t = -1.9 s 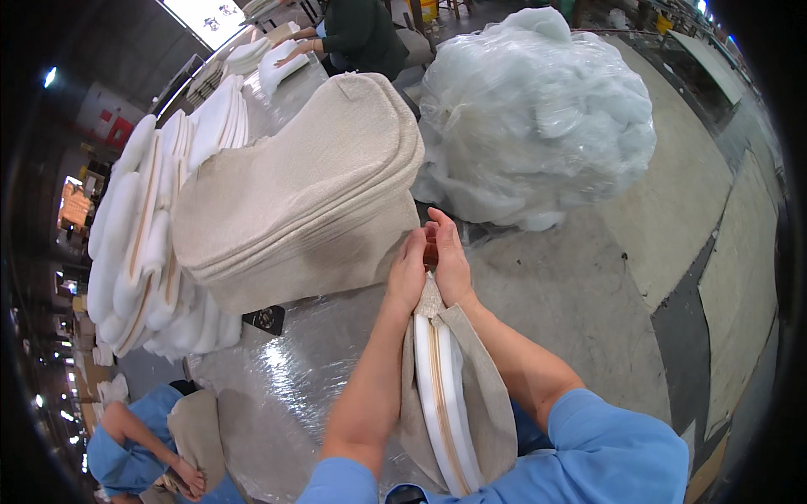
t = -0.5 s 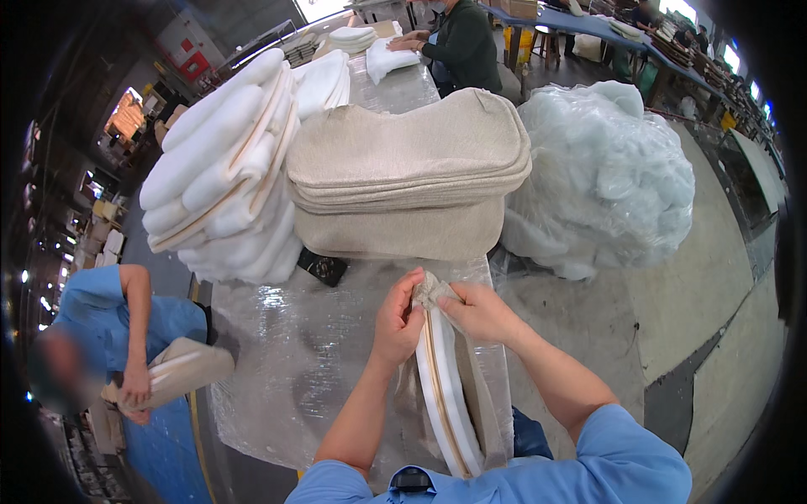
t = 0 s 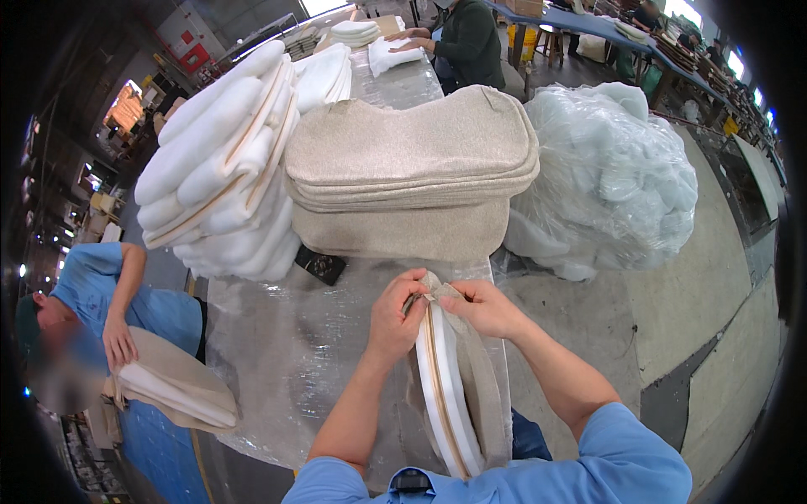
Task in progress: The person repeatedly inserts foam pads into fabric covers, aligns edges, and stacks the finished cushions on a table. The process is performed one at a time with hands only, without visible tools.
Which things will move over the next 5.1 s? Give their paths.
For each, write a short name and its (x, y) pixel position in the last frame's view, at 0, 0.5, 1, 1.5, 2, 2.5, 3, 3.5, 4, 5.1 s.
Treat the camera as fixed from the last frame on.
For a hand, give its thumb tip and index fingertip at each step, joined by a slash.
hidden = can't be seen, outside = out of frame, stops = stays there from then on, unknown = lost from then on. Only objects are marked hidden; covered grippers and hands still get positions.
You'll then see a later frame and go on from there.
foam pad in beige fabric cover: (449, 378) (458, 377) (451, 375) (446, 375) (446, 373) (436, 373) (440, 364) (441, 365) (435, 373) (435, 376)
left hand: (423, 300)/(424, 288) (430, 298)/(432, 299) (421, 308)/(421, 309) (415, 311)/(416, 312) (410, 311)/(411, 313) (410, 321)/(409, 318) (373, 274)/(394, 272) (411, 243)/(424, 239) (404, 265)/(408, 245) (418, 275)/(395, 263)
right hand: (442, 301)/(446, 309) (433, 319)/(441, 315) (427, 275)/(413, 276) (425, 266)/(409, 285) (418, 262)/(408, 293) (406, 281)/(410, 297) (432, 240)/(412, 268) (431, 234)/(414, 227) (386, 295)/(399, 232) (427, 249)/(400, 267)

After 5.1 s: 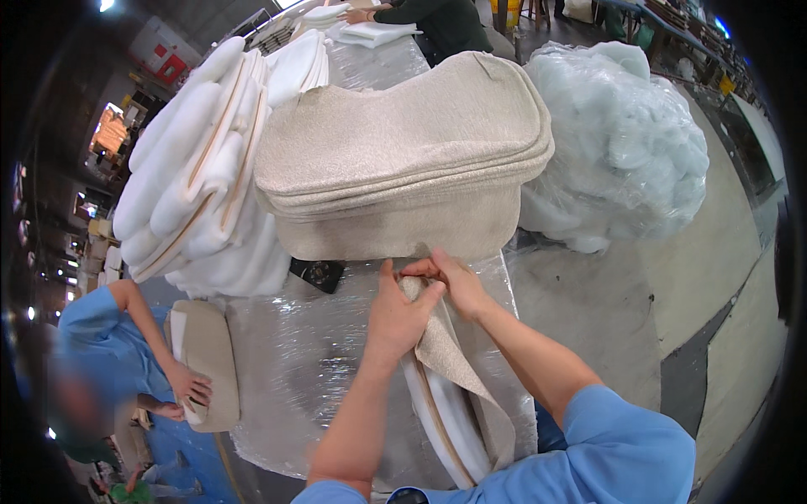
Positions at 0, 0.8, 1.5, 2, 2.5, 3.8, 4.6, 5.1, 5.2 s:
foam pad in beige fabric cover: (451, 388) (420, 409) (418, 410) (441, 401) (450, 405) (471, 388) (468, 387) (471, 389) (471, 394)
left hand: (424, 281)/(396, 266) (376, 367)/(353, 337) (312, 445)/(298, 435) (394, 476)/(382, 465) (461, 474)/(438, 437) (416, 290)/(418, 290) (384, 294)/(390, 291) (442, 270)/(458, 279) (443, 274)/(458, 283)
right hand: (431, 247)/(403, 268) (448, 386)/(435, 396) (512, 324)/(478, 334) (493, 271)/(459, 288) (452, 326)/(448, 279) (439, 285)/(439, 281) (431, 306)/(424, 305) (448, 323)/(446, 324) (453, 325)/(450, 328)

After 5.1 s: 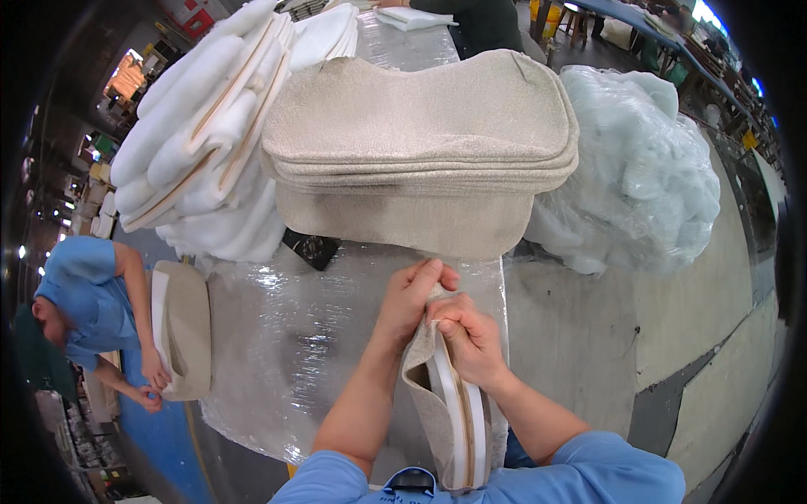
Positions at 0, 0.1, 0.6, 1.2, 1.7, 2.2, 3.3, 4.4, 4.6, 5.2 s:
foam pad in beige fabric cover: (449, 393) (449, 397) (497, 375) (448, 381) (442, 399) (458, 428) (477, 423) (469, 425) stops
left hand: (437, 265)/(452, 277) (437, 269)/(451, 281) (429, 386)/(428, 376) (316, 414)/(345, 406) (346, 423)/(354, 412) (371, 467)/(374, 456) (434, 387)/(430, 390) (413, 404)/(410, 410) (411, 407)/(403, 405) (404, 467)/(407, 475)
right hand: (436, 322)/(433, 322) (441, 324)/(437, 326) (586, 290)/(566, 296) (567, 297)/(547, 311) (531, 338)/(525, 341) (502, 374)/(520, 363) (465, 356)/(469, 352) (470, 350)/(477, 351) (470, 350)/(469, 342) (524, 383)/(546, 353)

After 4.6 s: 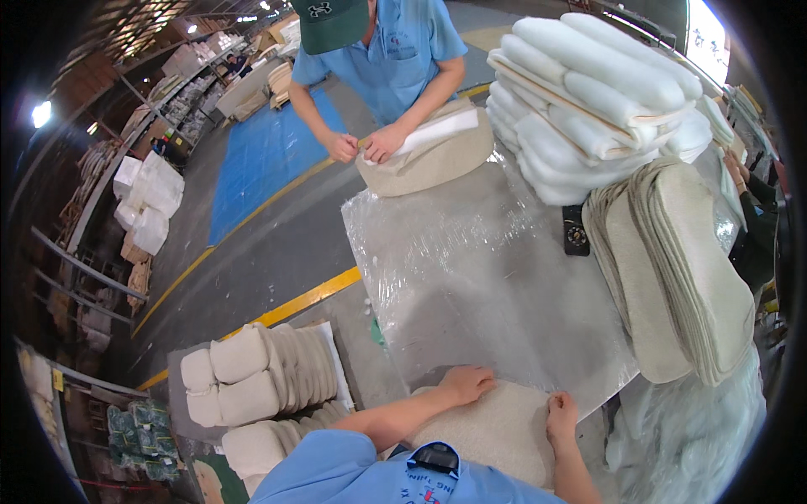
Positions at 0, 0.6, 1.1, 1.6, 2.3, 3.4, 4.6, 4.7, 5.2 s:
left hand: (493, 383)/(488, 375) (429, 405)/(408, 408) (424, 399)/(412, 384) (510, 405)/(498, 395) (510, 398)/(499, 395) (530, 403)/(513, 399) (474, 378)/(464, 374) (452, 376)/(448, 359) (433, 396)/(416, 380)
right hand: (553, 401)/(557, 396) (546, 454)/(565, 457) (553, 433)/(567, 434) (549, 421)/(552, 421) (549, 402)/(542, 408) (547, 400)/(538, 406) (545, 400)/(548, 398) (558, 411)/(571, 400) (539, 444)/(552, 464)

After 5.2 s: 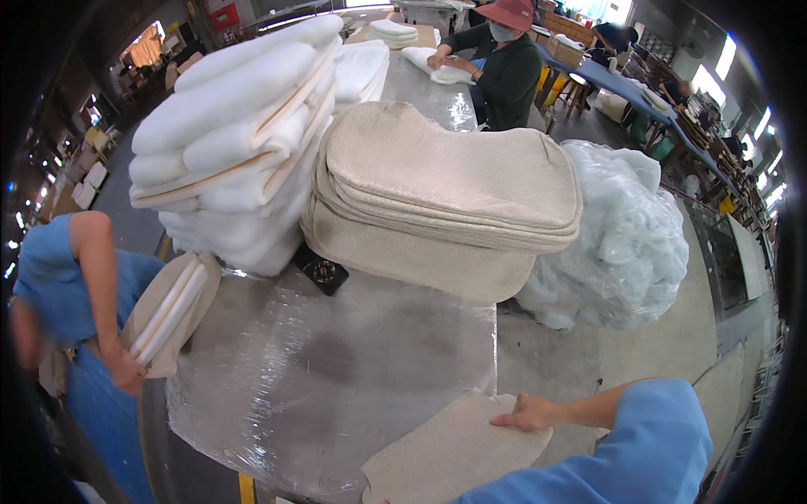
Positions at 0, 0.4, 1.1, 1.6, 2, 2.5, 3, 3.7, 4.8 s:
foam pad in beige fabric cover: (454, 451) (452, 449) (452, 409) (439, 411) (441, 406) (440, 412) (433, 408) (440, 411) (441, 406)
left hand: (382, 482)/(360, 483) (368, 484)/(359, 491) (320, 302)/(360, 299) (410, 293)/(428, 303) (418, 294)/(431, 288) (425, 330)/(421, 287) (413, 331)/(410, 299) (418, 329)/(416, 325) (416, 332)/(416, 323)
right hand: (491, 422)/(522, 407) (480, 410)/(504, 407) (548, 416)/(520, 403) (470, 436)/(457, 416) (442, 368)/(459, 328) (447, 315)/(448, 321) (428, 267)/(405, 286) (412, 276)/(403, 310) (414, 281)/(399, 302)

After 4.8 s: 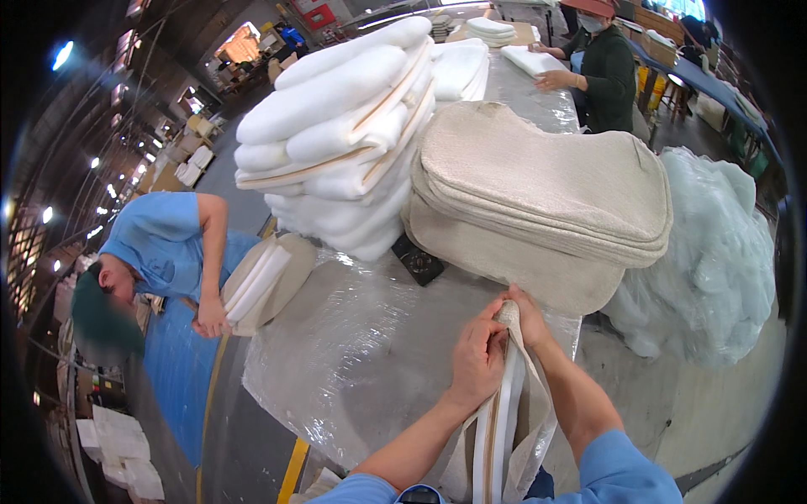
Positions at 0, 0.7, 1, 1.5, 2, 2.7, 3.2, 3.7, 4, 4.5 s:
foam pad in beige fabric cover: (504, 413) (471, 411) (459, 417) (426, 430) (474, 416) (498, 401) (514, 416) (509, 414) (514, 420) (521, 412)
left hand: (499, 334)/(500, 326) (461, 290)/(478, 333) (429, 300)/(447, 345) (312, 335)/(341, 361) (338, 413)/(356, 416) (468, 488)/(446, 449) (503, 478)/(484, 427) (523, 325)/(526, 318) (513, 314)/(518, 308) (511, 310)/(514, 315)
right hand: (508, 284)/(491, 303) (490, 325)/(467, 323) (483, 393)/(468, 395) (504, 456)/(486, 458) (612, 351)/(567, 356) (562, 285)/(548, 298) (558, 317)/(553, 294) (552, 333)/(544, 304) (543, 329)/(537, 307) (532, 315)/(532, 305)

